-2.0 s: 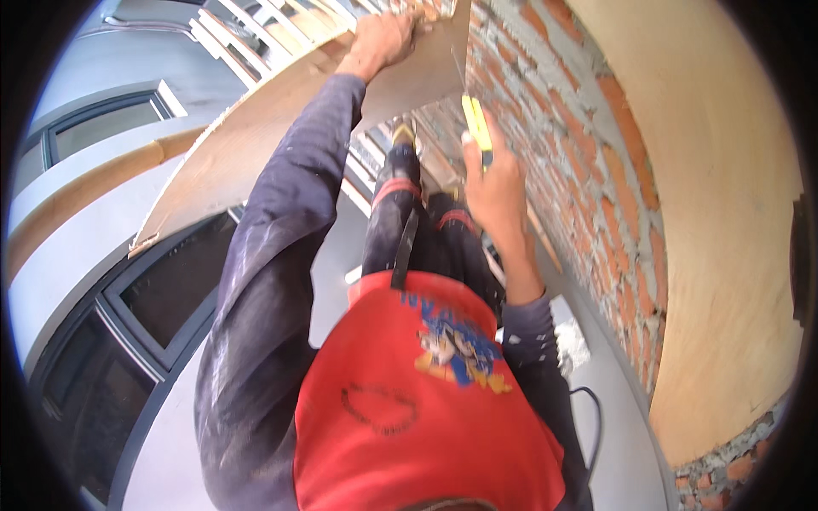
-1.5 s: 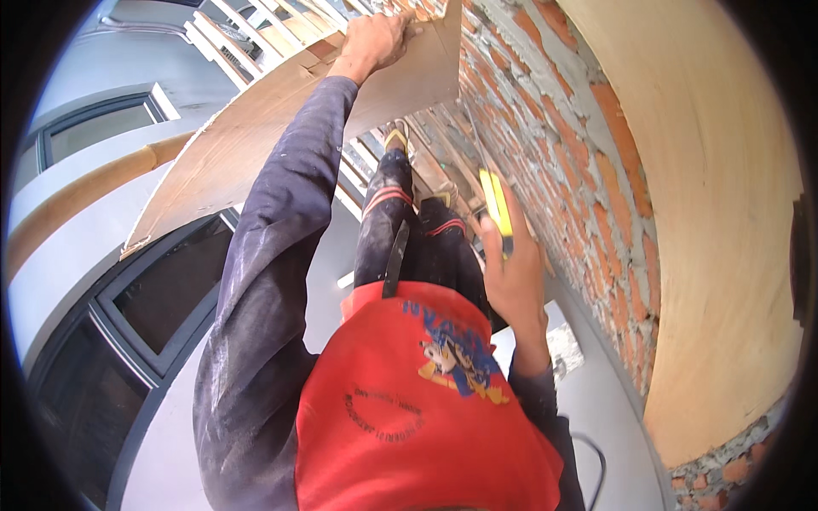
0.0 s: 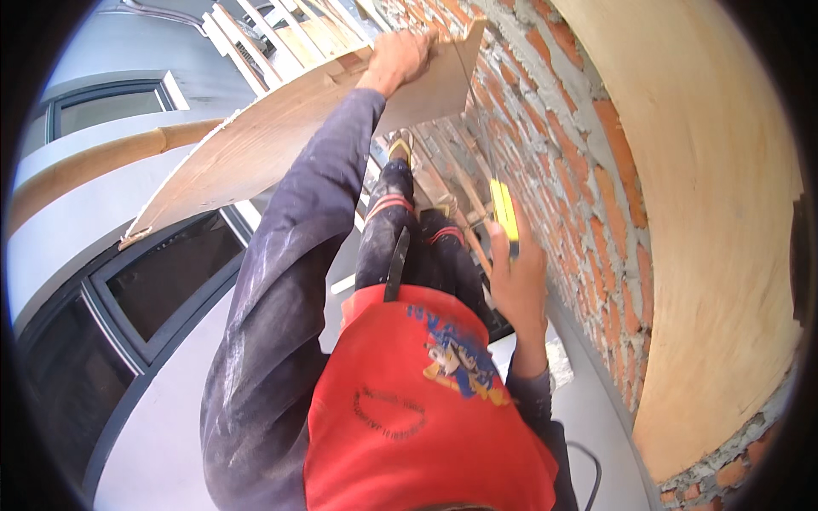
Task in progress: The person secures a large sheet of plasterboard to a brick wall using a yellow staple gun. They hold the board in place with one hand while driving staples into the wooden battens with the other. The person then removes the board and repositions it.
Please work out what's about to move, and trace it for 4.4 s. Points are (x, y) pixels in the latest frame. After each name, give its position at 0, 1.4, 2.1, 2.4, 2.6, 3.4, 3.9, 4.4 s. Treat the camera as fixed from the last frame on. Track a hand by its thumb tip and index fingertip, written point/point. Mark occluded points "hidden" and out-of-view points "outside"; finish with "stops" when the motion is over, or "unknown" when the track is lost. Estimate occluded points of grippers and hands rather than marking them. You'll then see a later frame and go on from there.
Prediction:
thin plywood sheet with ragged edge: (275, 138) (282, 143) (389, 114) (393, 120) (382, 138) (396, 116) (377, 128) (279, 152)
hand saw with yellow handle: (497, 189) (574, 136) (569, 369) (550, 376) (552, 421) (518, 396) (517, 379) (539, 385)
left hand: (438, 47)/(429, 33) (434, 55)/(426, 48) (454, 43)/(438, 34) (459, 47)/(438, 43) (440, 52)/(436, 37) (435, 28)/(430, 23) (434, 47)/(435, 26) (429, 72)/(428, 60)
right hand: (494, 218)/(513, 185) (581, 220)/(591, 172) (553, 390)/(558, 367) (535, 407)/(538, 390) (523, 446)/(526, 433) (479, 395)/(497, 398) (471, 387)/(488, 387) (496, 275)/(498, 267)

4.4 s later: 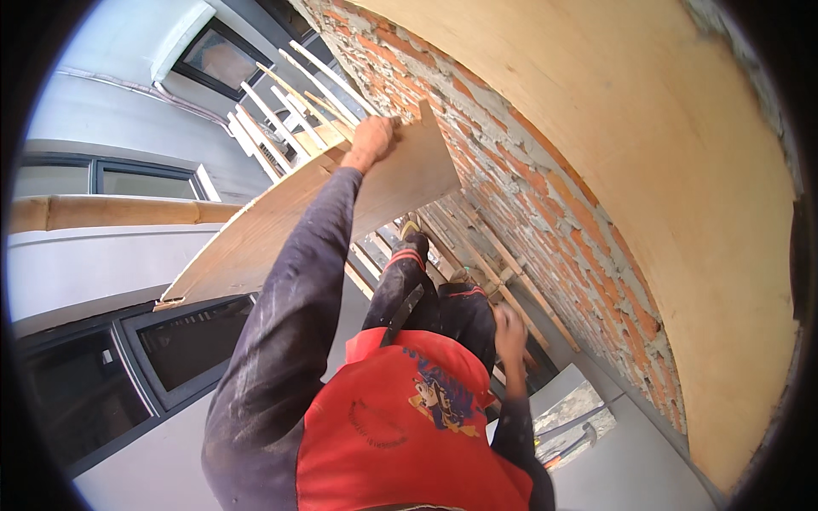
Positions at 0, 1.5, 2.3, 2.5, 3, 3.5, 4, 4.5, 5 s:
thin plywood sheet with ragged edge: (288, 215) (301, 233) (309, 219) (309, 217) (308, 230) (310, 216) (305, 218) (304, 215) (298, 199)
left hand: (398, 136)/(396, 127) (421, 171)/(420, 171) (414, 162)/(409, 165) (416, 162)/(414, 165) (434, 183)/(430, 173) (436, 156)/(430, 150) (432, 144)/(425, 145) (426, 144)/(425, 140) (419, 127)/(421, 123)
right hand: (501, 316)/(504, 310) (444, 153)/(436, 165) (443, 156)/(441, 166) (435, 144)/(433, 157) (447, 176)/(445, 173) (447, 154)/(456, 142) (446, 143)/(451, 134) (443, 138)/(448, 128) (435, 122)/(442, 113)

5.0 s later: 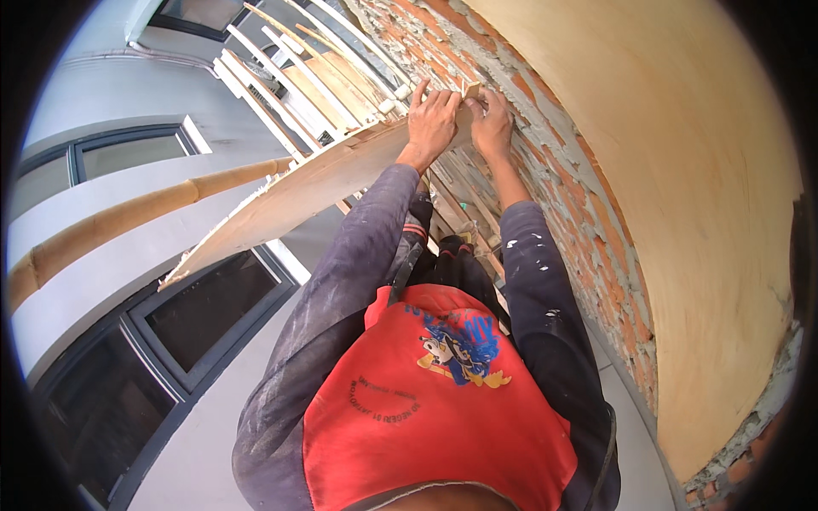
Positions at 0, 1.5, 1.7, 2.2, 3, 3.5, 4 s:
left hand: (451, 106)/(455, 102) (436, 100)/(437, 84) (444, 93)/(442, 83) (446, 92)/(444, 81) (453, 105)/(451, 85) (451, 105)/(446, 100) (452, 107)/(445, 86)
right hand: (470, 101)/(478, 90) (448, 83)/(448, 97) (466, 95)/(469, 93) (461, 94)/(471, 77) stops

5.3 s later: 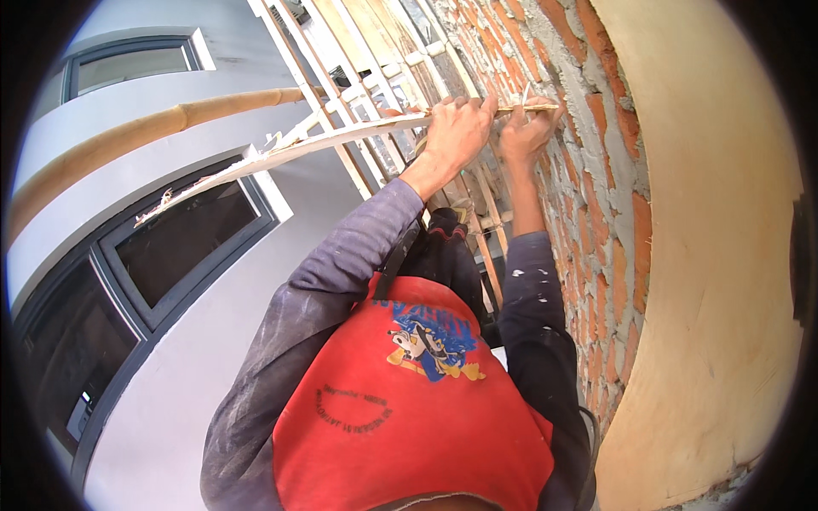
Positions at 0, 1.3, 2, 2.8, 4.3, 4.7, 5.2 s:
thin plywood sheet with ragged edge: (332, 138) (321, 154) (411, 140) (390, 145) (401, 139) (403, 138) (403, 130)
hand saw with yellow handle: hidden (534, 412) (534, 412) (501, 378) (529, 317) (519, 277) (516, 258)
left hand: (487, 114)/(483, 110) (492, 101)/(477, 95) (450, 57)/(446, 38) (447, 49)/(445, 38) (471, 58)/(460, 48) (465, 52)/(455, 44) (467, 47)/(462, 35)
right hand: (514, 106)/(530, 101) (490, 271)/(497, 258) (517, 392)/(517, 391) (462, 367)/(466, 381) (506, 329)/(513, 329) (499, 285)/(505, 285) (488, 271)/(495, 270)

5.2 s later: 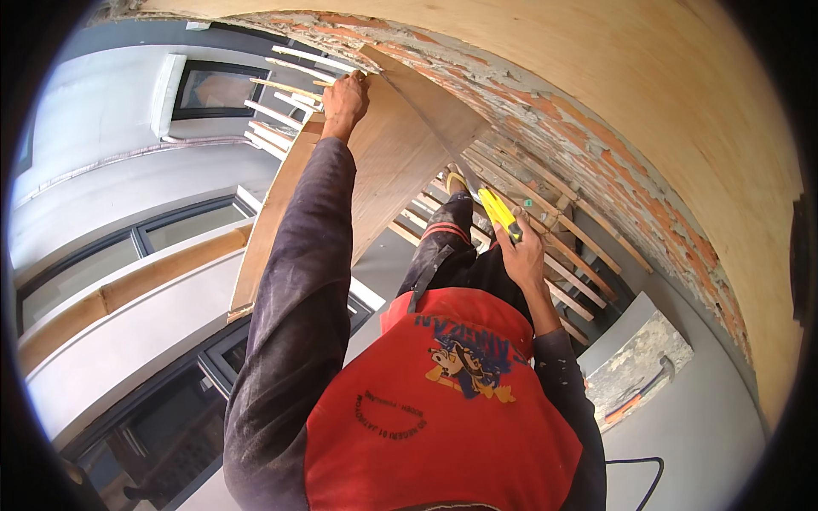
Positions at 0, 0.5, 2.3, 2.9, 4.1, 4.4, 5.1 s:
thin plywood sheet with ragged edge: (374, 164) (373, 162) (367, 167) (366, 166) (345, 180) (336, 178) (347, 176)
hand saw with yellow handle: (473, 181) (463, 175) (428, 141) (441, 150) (396, 139) (398, 154) (385, 157)
left hand: (366, 82)/(361, 78) (368, 72)/(363, 76) (373, 80)/(373, 79) (365, 83)/(368, 78) (353, 104)/(358, 95) (335, 99)/(338, 91) (344, 93)/(336, 96)
right hand: (500, 227)/(513, 226) (495, 228)/(493, 234) (446, 179)/(458, 183) (471, 188)/(482, 196) (447, 189)/(457, 190) (446, 206)/(458, 210) (437, 220)/(447, 221)

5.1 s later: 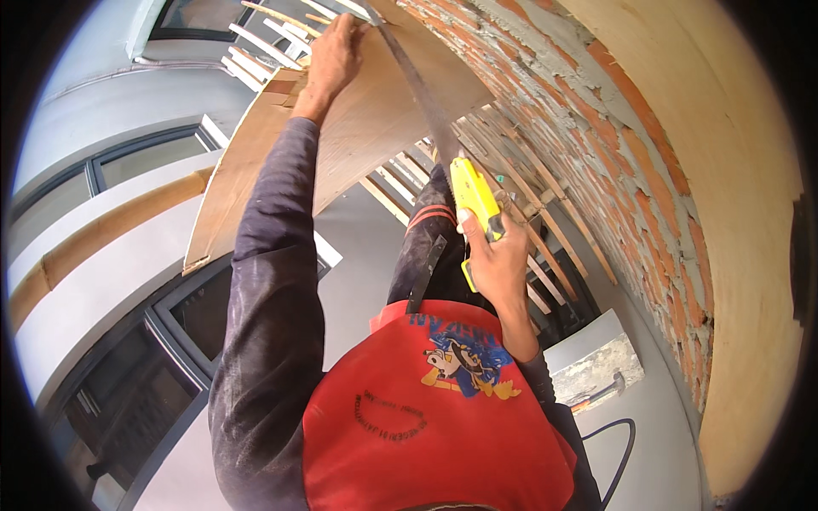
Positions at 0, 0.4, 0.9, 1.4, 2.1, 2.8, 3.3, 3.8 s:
thin plywood sheet with ragged edge: (348, 134) (350, 124) (359, 125) (284, 148) (342, 130) (336, 127) (345, 136) (280, 150)
hand saw with yellow handle: (450, 151) (454, 164) (450, 119) (438, 128) (447, 152) (445, 177) (443, 158) (458, 150)
left hand: (370, 33)/(359, 33) (367, 31)/(363, 26) (391, 50)/(388, 43) (379, 61)/(373, 58) (367, 53)/(361, 50) (353, 44)/(344, 46) (361, 51)/(355, 50) (369, 44)/(363, 41)
right hand: (464, 225)/(470, 224) (465, 223)/(470, 228) (467, 185)/(473, 195) (453, 196)/(467, 199) (460, 216)/(467, 218) (471, 248)/(474, 247) (470, 232)/(474, 233) (483, 223)/(488, 228)

